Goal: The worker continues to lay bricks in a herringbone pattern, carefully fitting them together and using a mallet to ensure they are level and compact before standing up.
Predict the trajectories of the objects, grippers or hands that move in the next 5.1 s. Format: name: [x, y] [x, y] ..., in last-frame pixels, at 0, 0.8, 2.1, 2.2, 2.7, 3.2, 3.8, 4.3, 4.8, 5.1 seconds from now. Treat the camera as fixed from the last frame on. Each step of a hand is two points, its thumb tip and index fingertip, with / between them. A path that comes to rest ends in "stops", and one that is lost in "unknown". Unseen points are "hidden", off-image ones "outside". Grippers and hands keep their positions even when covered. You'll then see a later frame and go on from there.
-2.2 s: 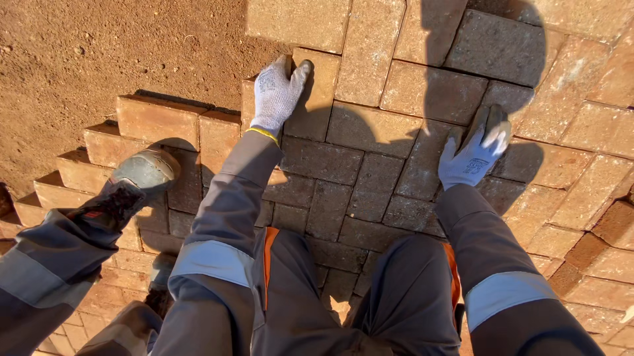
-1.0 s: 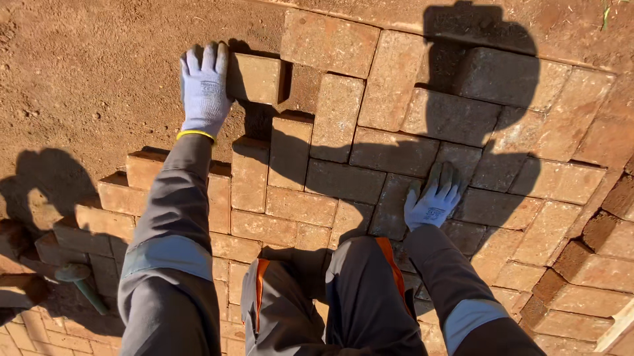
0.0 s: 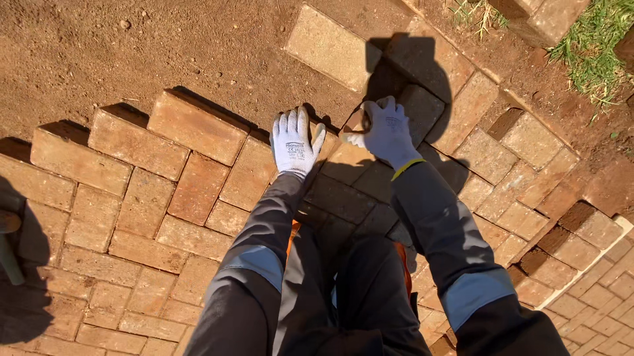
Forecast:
tan paving brick: [329, 47] [329, 47] [329, 47] [329, 47] [338, 50] [381, 111] [380, 128] [360, 140] [364, 137] [364, 136]
white-speckled paving brick: [359, 143] [415, 182] [425, 124] stops
left hand: [324, 130]/[302, 113] [323, 130]/[302, 112] [324, 127]/[307, 108] [323, 129]/[304, 109] [328, 87]/[355, 22] [392, 140]/[348, 107] [371, 92]/[372, 61] [345, 116]/[330, 83] [336, 182]/[326, 147] [339, 173]/[344, 123]
right hand: [365, 133]/[367, 118] [413, 187]/[444, 137] [524, 105]/[546, 96] [486, 132]/[507, 135] [449, 155]/[475, 156] [449, 151]/[477, 153] [454, 128]/[469, 114] [352, 156]/[354, 92] [350, 114]/[367, 86] [350, 104]/[370, 83]

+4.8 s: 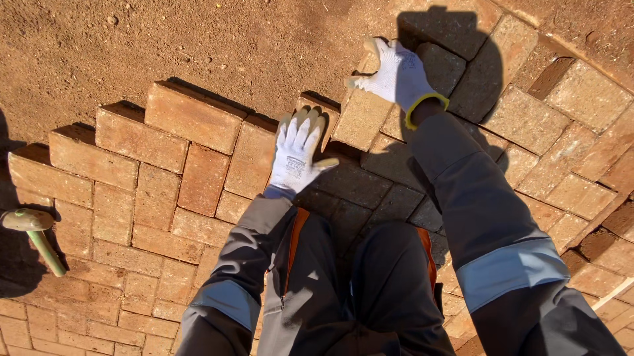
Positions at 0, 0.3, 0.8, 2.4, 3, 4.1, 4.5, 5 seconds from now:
tan paving brick: [364, 111] [365, 110] [361, 120] [352, 107] [375, 109] [388, 107] stops
left hand: [341, 165]/[323, 127] [344, 155]/[344, 98] [345, 155]/[346, 87] [315, 153]/[330, 104] [321, 155]/[340, 117] [340, 148]/[348, 97] [339, 128]/[345, 107] [339, 127]/[345, 108]
right hand: [346, 86]/[365, 51] [346, 74]/[369, 48] [354, 126]/[367, 57] [430, 146]/[437, 133] [361, 129]/[364, 104] outside outside [497, 35]/outside

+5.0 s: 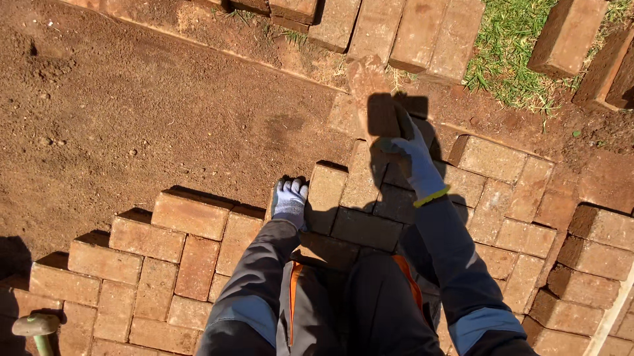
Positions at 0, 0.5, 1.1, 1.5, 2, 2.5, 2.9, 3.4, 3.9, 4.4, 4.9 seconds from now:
reddish paving brick: [378, 104] [314, 198] [334, 227] [327, 157] [322, 149] stops
mottled reddish paving brick: [349, 117] [349, 117] [349, 117] [349, 117] [349, 117] [349, 117] [349, 117] [349, 117] [371, 113] [373, 119] [368, 125]
left hand: [302, 210]/[305, 195] [326, 199]/[306, 187] [297, 214]/[299, 187] [310, 142]/[303, 134] [310, 125]/[301, 123] [309, 129]/[289, 129] [313, 140]/[292, 120] [326, 159]/[316, 133] [332, 158]/[316, 133] [351, 127]/[327, 106] [349, 130]/[328, 108]
right hand: [382, 142]/[383, 119] [320, 241]/[345, 199] [353, 218]/[357, 199] [352, 154]/[355, 143] [376, 160]/[389, 143] [370, 159]/[388, 140] [370, 162]/[388, 142] [374, 156]/[391, 136] [354, 114]/[355, 99] [391, 117]/[394, 111] [420, 126]/[417, 122]

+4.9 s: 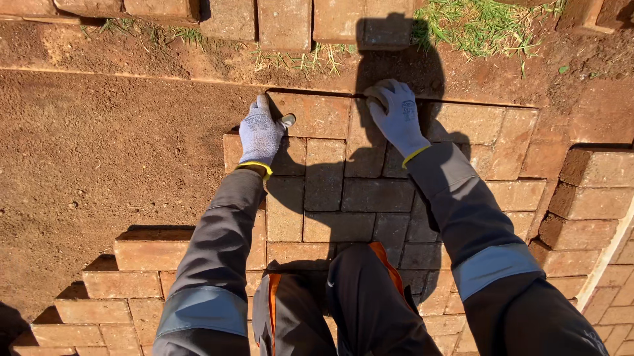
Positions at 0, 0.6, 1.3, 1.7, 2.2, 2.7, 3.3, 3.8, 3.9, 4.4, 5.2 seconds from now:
light brown paving brick: [387, 22] [387, 22] [387, 22] [383, 15] [384, 32] [297, 148] [288, 172] [299, 182] [298, 198] [265, 261] [256, 260]
mottled reddish paving brick: [308, 115] [307, 119] [295, 116] stops
left hand: [291, 121]/[261, 99] [298, 116]/[268, 101] [272, 156]/[227, 148] [270, 156]/[225, 147] [273, 154]/[228, 145] [233, 147]/[227, 152] [232, 150]/[231, 151] [246, 237]/[253, 233] [258, 244]/[260, 235] [256, 241]/[248, 234] [240, 243]/[232, 223]
right hand: [368, 103]/[365, 97] [323, 101]/[331, 91] [351, 30]/outside [349, 49]/outside [367, 48]/outside [304, 184]/[323, 148] [292, 202]/[304, 171] [302, 188]/[327, 161] [300, 211]/[324, 173] [273, 298]/[273, 249] [277, 275]/[260, 242]

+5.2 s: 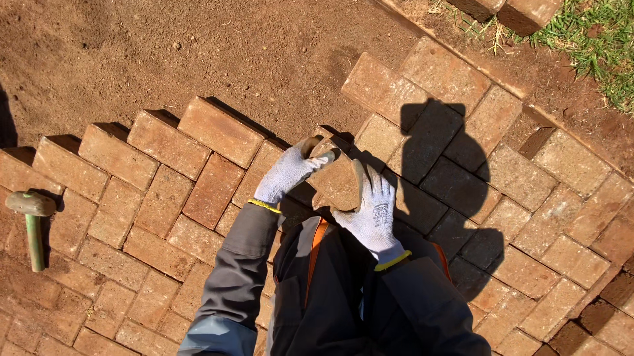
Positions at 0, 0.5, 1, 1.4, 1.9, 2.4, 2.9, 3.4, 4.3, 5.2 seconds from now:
light brown paving brick: [335, 181] [315, 77] [310, 72] [334, 92] [335, 98] [327, 101] stops
orange-brown paving brick: [530, 13] [530, 13] [530, 13] [530, 13] [530, 13] outside outside outside [499, 22] [352, 113]
left hand: [326, 159]/[326, 138] [312, 49]/[306, 42] [297, 48]/[293, 41] [310, 77]/[306, 64] [314, 91]/[307, 68] [314, 114]/[302, 89] [311, 116]/[301, 88] [306, 118]/[295, 100] [307, 106]/[300, 96] [303, 86]/[299, 93]
right hand: [337, 212]/[354, 163] [311, 125]/[337, 68] [307, 124]/[323, 64] [347, 121]/[360, 85] [410, 110]/[422, 91] outside outside outside [460, 63]/[489, 48] [353, 152]/[364, 113]

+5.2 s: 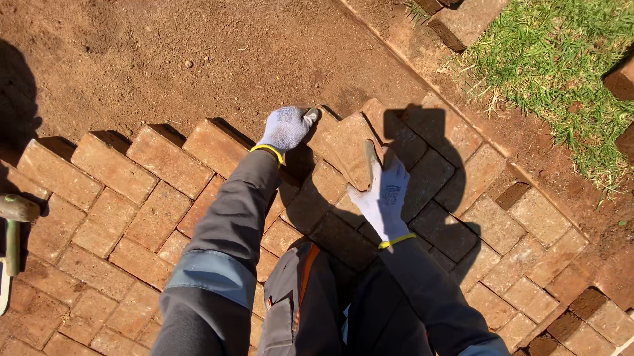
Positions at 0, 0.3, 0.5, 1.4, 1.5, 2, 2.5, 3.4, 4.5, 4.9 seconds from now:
orange-brown paving brick: [357, 150] [351, 153] [352, 150] [354, 201] [360, 197] [257, 132] [273, 140] [289, 146] stops
left hand: [313, 118]/[307, 122] [318, 122]/[309, 124] [318, 123]/[310, 121] [207, 168]/[171, 156] [207, 166]/[172, 154] [209, 169]/[175, 154] [207, 167]/[173, 155] [205, 168]/[170, 152] [278, 100]/[266, 99] [277, 100]/[266, 99]
right hand: [355, 190]/[370, 155] [349, 192]/[365, 151] [349, 191]/[364, 156] [336, 228]/[367, 193] [335, 221]/[370, 187] [255, 163]/[268, 116] [270, 162]/[276, 131] [382, 124]/[386, 103] outside outside

